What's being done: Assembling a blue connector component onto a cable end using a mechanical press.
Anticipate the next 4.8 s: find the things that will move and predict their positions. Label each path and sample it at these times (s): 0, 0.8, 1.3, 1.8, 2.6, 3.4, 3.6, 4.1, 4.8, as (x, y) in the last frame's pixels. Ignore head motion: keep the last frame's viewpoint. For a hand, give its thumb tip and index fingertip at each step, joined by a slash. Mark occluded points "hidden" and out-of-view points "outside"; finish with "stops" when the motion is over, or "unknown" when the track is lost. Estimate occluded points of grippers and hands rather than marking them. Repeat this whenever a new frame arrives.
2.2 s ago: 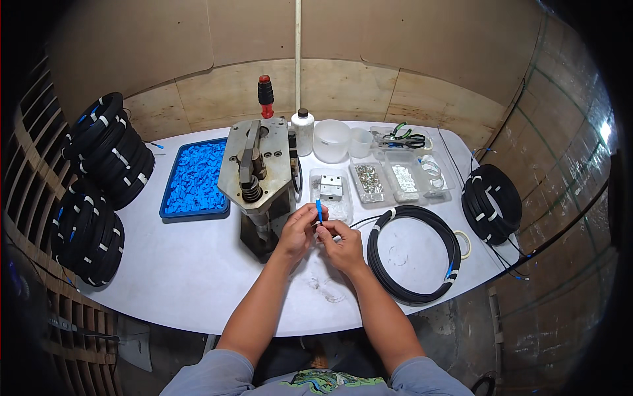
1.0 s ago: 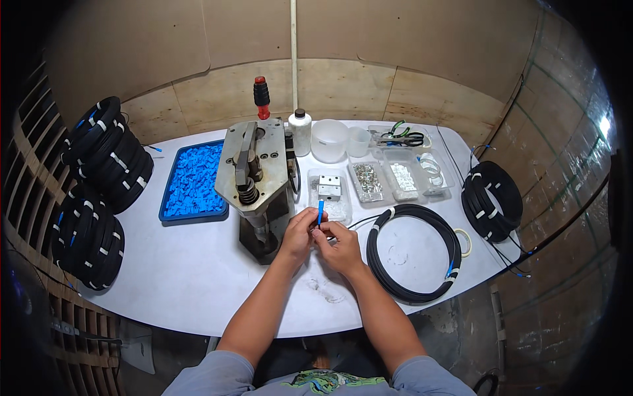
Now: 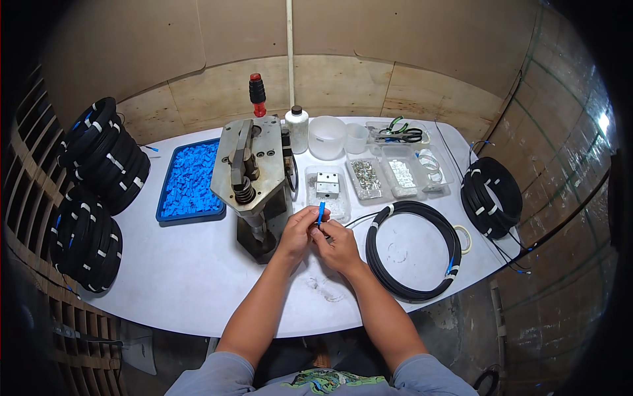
left hand: (314, 210)/(324, 213) (307, 208)/(317, 209) (306, 207)/(315, 208) (307, 208)/(313, 205) (306, 208)/(312, 205) (315, 211)/(321, 210) (310, 215)/(316, 213) (310, 214)/(317, 212) (318, 217)/(323, 212)

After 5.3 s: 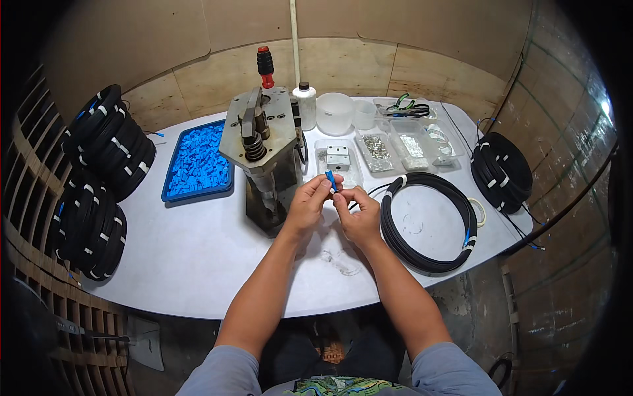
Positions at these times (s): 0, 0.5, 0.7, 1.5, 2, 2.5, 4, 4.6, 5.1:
blue connector on black cable end: (331, 179) (331, 180) (331, 179) (331, 179) (329, 177) (328, 178) (331, 178) (358, 168) (349, 173)
left hand: (326, 181)/(340, 181) (327, 182)/(338, 179) (325, 181)/(337, 178) (328, 183)/(336, 179) (328, 183)/(332, 178) (327, 182)/(331, 178) (334, 185)/(333, 183) (348, 193)/(343, 181) (337, 189)/(335, 188)
right hand: (336, 197)/(338, 197) (337, 196)/(339, 196) (336, 197)/(338, 197) (336, 198)/(337, 197) (335, 199)/(336, 196) (336, 198)/(335, 197) (337, 198)/(341, 195) (354, 190)/(357, 190) (349, 194)/(352, 193)

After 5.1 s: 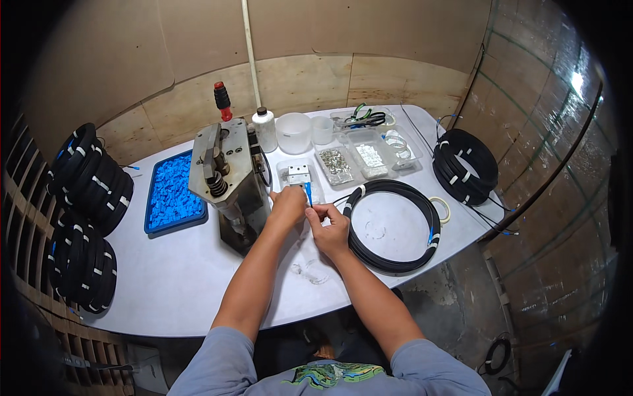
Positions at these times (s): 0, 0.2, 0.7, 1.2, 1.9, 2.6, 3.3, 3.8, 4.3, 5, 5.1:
blue connector on black cable end: (308, 191) (309, 190) (308, 191) (309, 189) (304, 195) (297, 199) stops
left hand: (302, 205)/(300, 204) (304, 207)/(301, 206) (300, 204)/(299, 196) (299, 185)/(297, 177) (287, 193)/(284, 185) stops

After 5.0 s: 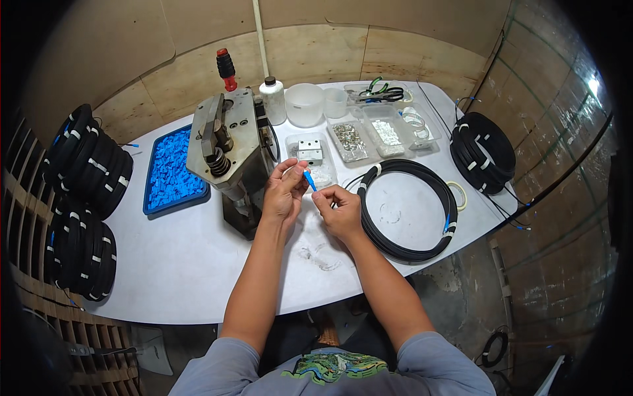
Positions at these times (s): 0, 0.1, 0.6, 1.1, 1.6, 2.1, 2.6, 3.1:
left hand: (297, 168)/(293, 161) (296, 168)/(292, 160) (300, 168)/(297, 161) (311, 174)/(306, 160) (314, 176)/(310, 164) (312, 175)/(305, 159) stops

